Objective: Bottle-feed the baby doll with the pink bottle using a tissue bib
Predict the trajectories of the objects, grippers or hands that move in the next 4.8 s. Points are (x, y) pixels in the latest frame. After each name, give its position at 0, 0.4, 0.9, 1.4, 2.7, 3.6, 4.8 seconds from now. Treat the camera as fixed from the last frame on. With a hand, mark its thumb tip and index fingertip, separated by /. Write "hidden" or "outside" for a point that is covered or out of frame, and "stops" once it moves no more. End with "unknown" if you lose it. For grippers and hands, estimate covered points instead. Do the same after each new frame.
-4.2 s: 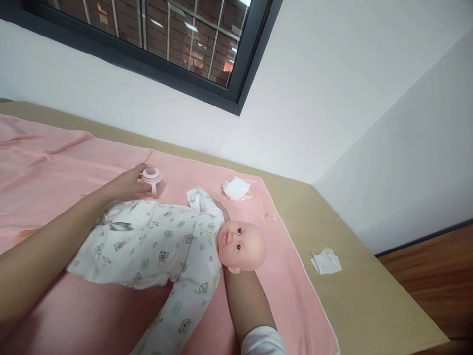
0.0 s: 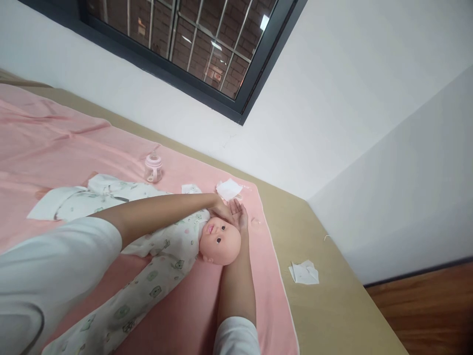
baby doll in white printed pajamas: (148, 240) (150, 238) (152, 237) (157, 207) stops
white tissue: (229, 188) (229, 188) (229, 188) (228, 195) (202, 209) (197, 225) (203, 235)
right hand: (241, 203)/(235, 201) (236, 201)/(234, 198) (235, 199)/(232, 198) (235, 200)/(233, 199) (226, 196)/(219, 182) (241, 189)/(241, 183) (234, 211)/(232, 208)

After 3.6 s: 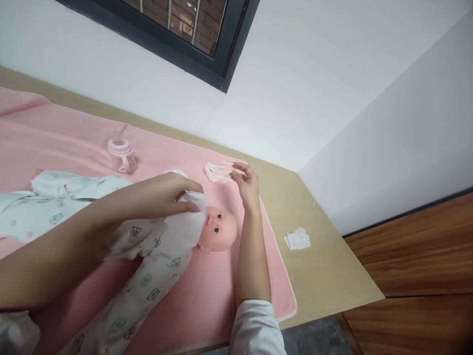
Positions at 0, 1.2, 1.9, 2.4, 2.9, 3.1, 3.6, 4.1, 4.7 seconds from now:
white tissue: (188, 217) (197, 226) hidden hidden hidden (196, 221) (198, 216) (197, 216) (199, 224)
left hand: (196, 203)/(190, 207) (201, 219)/(194, 221) unknown
right hand: (233, 170)/(233, 163) (227, 192)/(225, 190) stops

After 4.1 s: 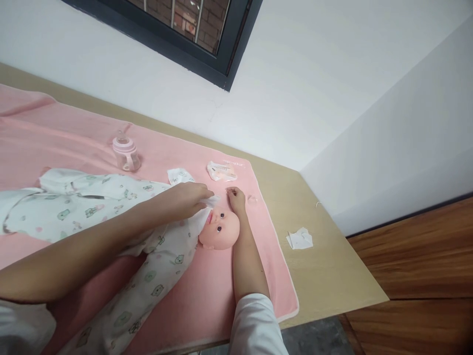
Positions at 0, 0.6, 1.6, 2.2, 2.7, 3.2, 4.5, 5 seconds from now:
white tissue: (200, 214) (202, 223) (201, 215) (201, 223) (201, 222) (197, 224) (198, 219) (199, 220)
left hand: (201, 202)/(199, 207) (203, 212)/(198, 218) (202, 203)/(202, 206) (199, 218)/(194, 220) (201, 219)/(192, 218) (201, 216)/(192, 215) (202, 204)/(198, 208) (206, 205)/(201, 210)

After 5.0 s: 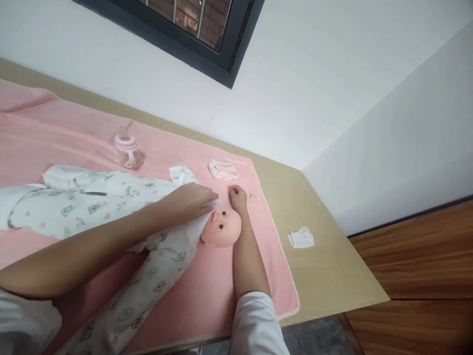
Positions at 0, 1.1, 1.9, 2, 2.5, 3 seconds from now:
white tissue: (201, 218) (202, 231) (202, 219) (202, 215) (192, 185) (170, 181)
left hand: (208, 203)/(203, 208) (207, 213)/(201, 216) (206, 203)/(200, 209) (204, 199)/(198, 207) (198, 173)/(191, 183) (177, 167)/(172, 179)
right hand: (231, 189)/(227, 187) (232, 190)/(227, 187) (231, 189)/(228, 187) (231, 189)/(228, 187) (232, 172)/(230, 163) (188, 177)/(190, 170)

